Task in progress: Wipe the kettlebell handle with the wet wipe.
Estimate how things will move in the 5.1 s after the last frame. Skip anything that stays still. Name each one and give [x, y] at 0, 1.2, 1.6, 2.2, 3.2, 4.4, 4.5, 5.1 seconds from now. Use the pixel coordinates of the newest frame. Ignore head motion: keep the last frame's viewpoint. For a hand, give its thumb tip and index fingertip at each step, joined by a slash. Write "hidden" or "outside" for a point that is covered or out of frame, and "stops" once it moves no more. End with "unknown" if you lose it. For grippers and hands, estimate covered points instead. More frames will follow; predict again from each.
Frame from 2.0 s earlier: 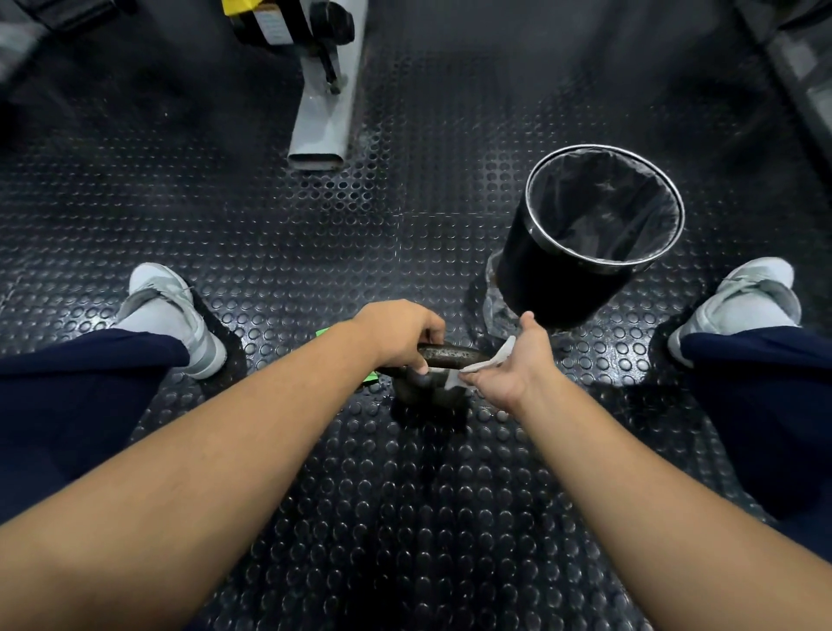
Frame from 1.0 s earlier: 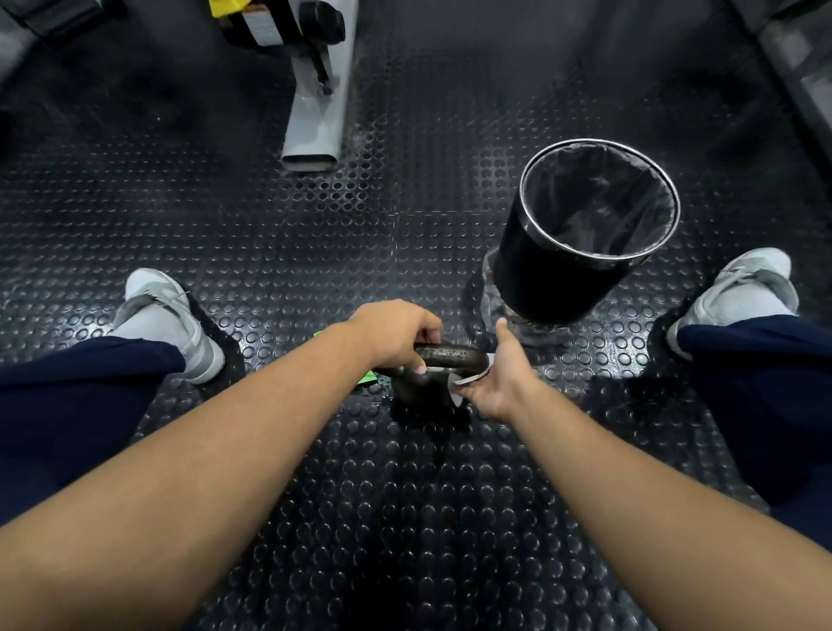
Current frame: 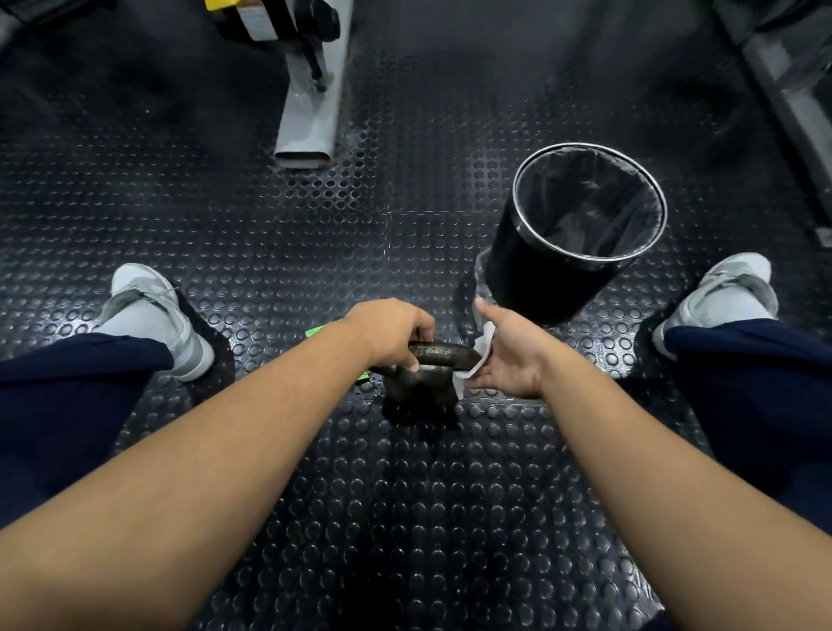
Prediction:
white wet wipe: [477, 358] [467, 364] [477, 361] [472, 365] [464, 374] [462, 380] stops
left hand: [417, 366]/[426, 339] [417, 364]/[429, 336] [446, 382]/[436, 381] [468, 393]/[478, 384] [475, 422]/[479, 389] [476, 433]/[467, 384] [481, 434]/[472, 380] [466, 415]/[473, 380]
right hand: [476, 300]/[458, 331] [489, 312]/[453, 333] [483, 387]/[462, 376] [486, 372]/[485, 368] [466, 362]/[462, 341] stops

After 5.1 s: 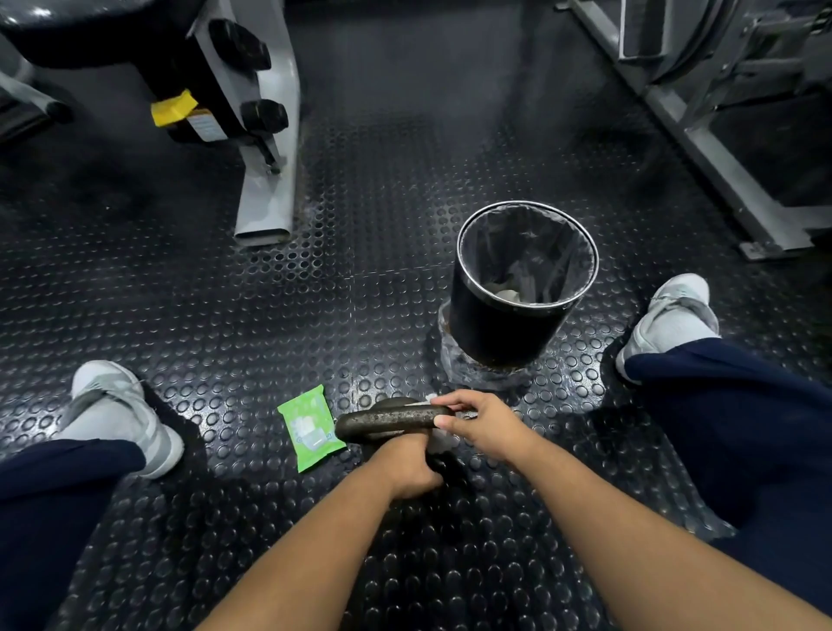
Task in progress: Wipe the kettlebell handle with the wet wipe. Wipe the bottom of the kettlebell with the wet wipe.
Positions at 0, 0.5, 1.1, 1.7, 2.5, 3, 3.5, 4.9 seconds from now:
white wet wipe: [439, 441] [436, 439] [444, 440] [440, 445] [437, 438] [445, 460] [410, 425] [378, 414]
left hand: [445, 475]/[449, 437] [437, 470]/[435, 438] [448, 483]/[448, 449] [446, 488]/[440, 442] [458, 466]/[449, 439] [446, 477]/[451, 453] [399, 449]/[386, 426] [340, 440]/[341, 429]
right hand: [438, 423]/[433, 404] [435, 421]/[431, 404] [436, 422]/[431, 405] [434, 421]/[430, 404] [431, 423]/[432, 404] [426, 451]/[436, 456] [415, 399]/[413, 397] [351, 466]/[362, 404]

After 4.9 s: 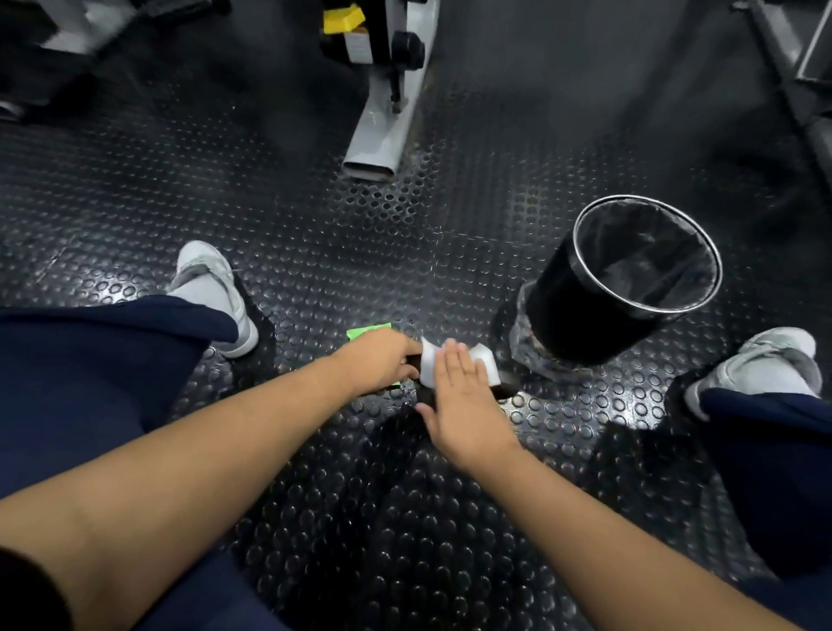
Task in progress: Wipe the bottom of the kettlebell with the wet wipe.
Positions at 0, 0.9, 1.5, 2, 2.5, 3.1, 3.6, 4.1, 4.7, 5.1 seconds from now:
white wet wipe: [458, 360] [488, 369] [479, 366] [462, 365] [449, 360] [450, 359] [467, 365] [479, 371] [475, 365] [448, 357]
right hand: [422, 398]/[444, 347] [459, 426]/[496, 363] [451, 419]/[489, 362] [424, 431]/[455, 367] [395, 413]/[433, 347] [398, 407]/[439, 346] [423, 390]/[467, 342] [449, 406]/[492, 353] [444, 412]/[488, 359] [413, 417]/[444, 354]

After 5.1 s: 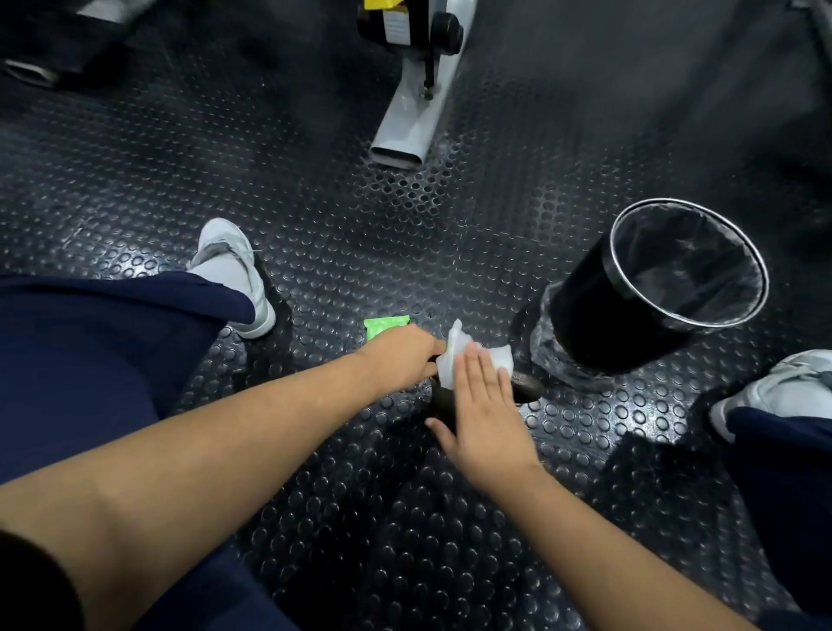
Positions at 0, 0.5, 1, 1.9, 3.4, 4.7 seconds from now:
white wet wipe: [471, 355] [465, 352] [486, 363] [468, 360] [517, 368] [483, 359]
right hand: [430, 414]/[466, 352] [409, 391]/[454, 335] [439, 384]/[494, 344] [430, 422]/[468, 360] [471, 405]/[528, 361] [440, 392]/[491, 343]

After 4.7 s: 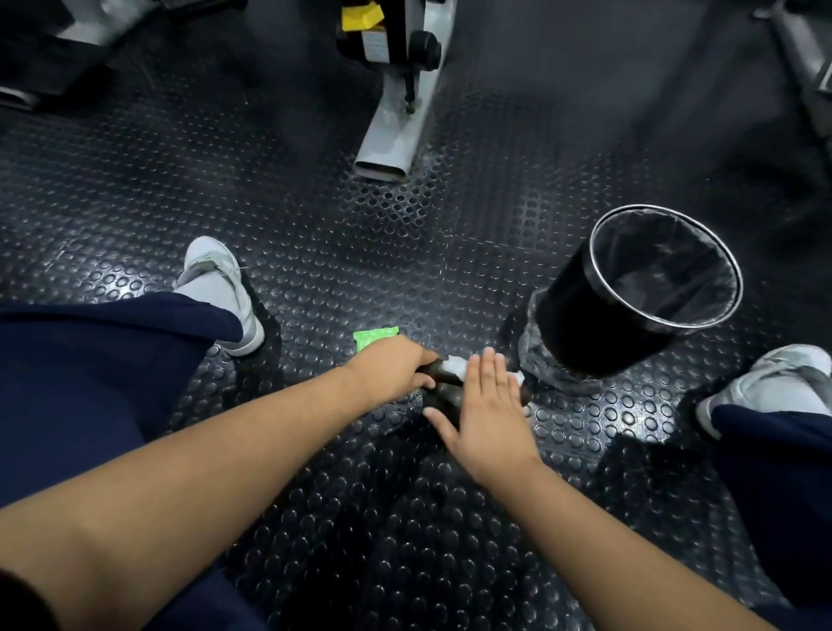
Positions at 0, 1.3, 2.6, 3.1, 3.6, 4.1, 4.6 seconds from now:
white wet wipe: [471, 368] [451, 360] hidden [466, 360] [506, 387] [449, 359] [445, 355]
right hand: [429, 403]/[478, 352] [398, 406]/[445, 347] [412, 328]/[438, 368] [449, 328]/[483, 351] [456, 339]/[488, 360] [439, 333]/[471, 359] [436, 331]/[466, 366]

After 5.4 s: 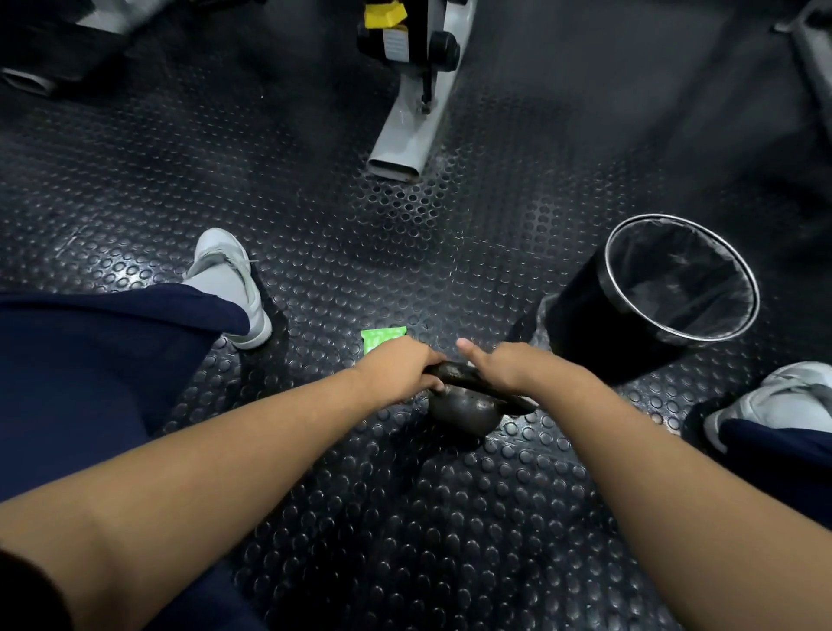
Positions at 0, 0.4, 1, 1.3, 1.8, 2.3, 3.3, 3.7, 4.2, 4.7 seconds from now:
white wet wipe: [528, 401] [465, 360] [500, 374] [481, 369] [448, 360] [462, 370] [488, 390] [496, 390] [499, 388] [504, 385]
right hand: [458, 338]/[495, 358] [459, 331]/[486, 358] [479, 338]/[511, 363] [424, 330]/[450, 388] [435, 329]/[464, 354] [464, 351]/[487, 384] [497, 403]/[497, 392] [521, 358]/[510, 362] [542, 348]/[507, 378] [551, 348]/[510, 382]

